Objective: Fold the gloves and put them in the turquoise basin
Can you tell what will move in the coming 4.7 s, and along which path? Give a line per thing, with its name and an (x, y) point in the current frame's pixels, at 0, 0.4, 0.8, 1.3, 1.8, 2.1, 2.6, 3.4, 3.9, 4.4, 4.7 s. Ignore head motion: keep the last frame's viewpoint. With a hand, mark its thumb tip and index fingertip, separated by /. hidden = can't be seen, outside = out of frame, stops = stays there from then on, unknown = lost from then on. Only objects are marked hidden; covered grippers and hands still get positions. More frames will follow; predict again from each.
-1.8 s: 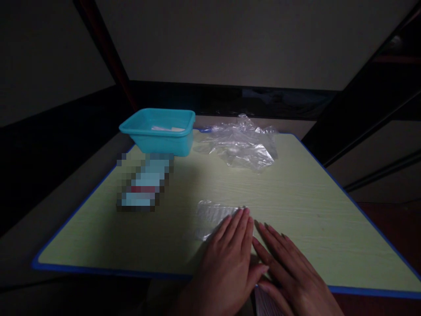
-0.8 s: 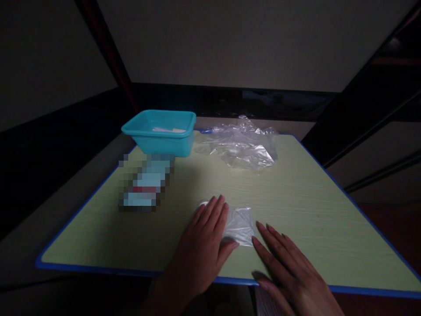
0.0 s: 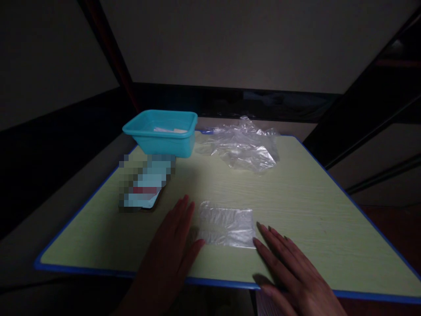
left hand: (196, 237)/(195, 205) (197, 275)/(204, 255) (197, 267)/(204, 247) (195, 245)/(200, 221) (194, 234)/(191, 204) (207, 258)/(219, 246) (214, 269)/(224, 260) (229, 271)/(234, 267) (199, 245)/(210, 237) (200, 225)/(214, 212) (202, 216)/(215, 206)
right hand: (262, 277)/(253, 239) (260, 239)/(249, 215) (253, 232)/(244, 214) (261, 252)/(252, 226) (272, 271)/(251, 249) (263, 273)/(243, 273) (250, 285)/(241, 293) (251, 283)/(237, 287) (266, 273)/(251, 260) (263, 267)/(248, 254) (263, 266)/(247, 254)

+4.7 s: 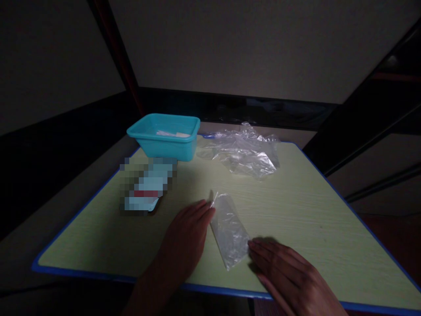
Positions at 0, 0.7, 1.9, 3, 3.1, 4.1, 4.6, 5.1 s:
folded clear plastic glove: (229, 231) (228, 225) (227, 225) (227, 223) (227, 224) (229, 232) (231, 230) (233, 221)
left hand: (203, 220)/(215, 211) (205, 235)/(222, 236) (224, 264)/(227, 258) (219, 248)/(230, 252) (222, 249)/(233, 250) (209, 256)/(228, 238) (208, 237)/(228, 217) (210, 231)/(209, 201)
right hand: (263, 273)/(247, 260) (264, 272)/(244, 259) (260, 257)/(250, 260) (246, 249)/(234, 238) (245, 247)/(232, 237) (251, 258)/(230, 241) (250, 249)/(238, 250) (246, 233)/(244, 240)

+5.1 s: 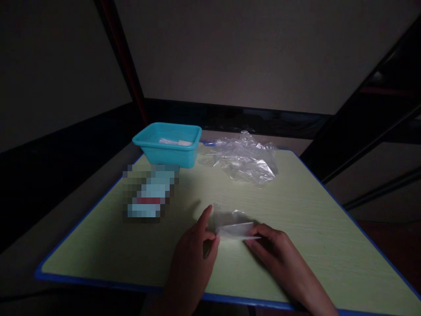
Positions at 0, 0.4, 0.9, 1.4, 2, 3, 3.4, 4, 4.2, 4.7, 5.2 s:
left hand: (212, 237)/(211, 207) (216, 231)/(199, 198) (214, 228)/(204, 198) (213, 229)/(208, 201) (214, 230)/(225, 214) (218, 242)/(228, 216) (220, 241)/(228, 215) (222, 240)/(229, 216) (220, 241)/(231, 213) (219, 242)/(230, 212) (221, 243)/(231, 218)
right hand: (246, 239)/(245, 247) (244, 231)/(246, 241) (243, 226)/(244, 214) (245, 227)/(244, 213) (249, 234)/(237, 215) (230, 244)/(223, 215) (232, 242)/(228, 214) (235, 241)/(238, 213) (241, 241)/(235, 225) (247, 236)/(234, 240) (247, 238)/(236, 236)

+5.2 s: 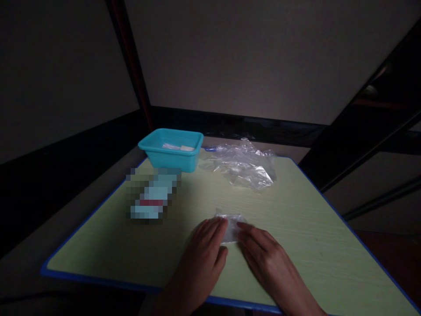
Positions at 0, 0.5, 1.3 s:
left hand: (219, 246)/(229, 222) (217, 241)/(231, 229) (221, 238)/(224, 243)
right hand: (244, 241)/(234, 240) (248, 239)/(237, 238) (245, 241)/(251, 219)

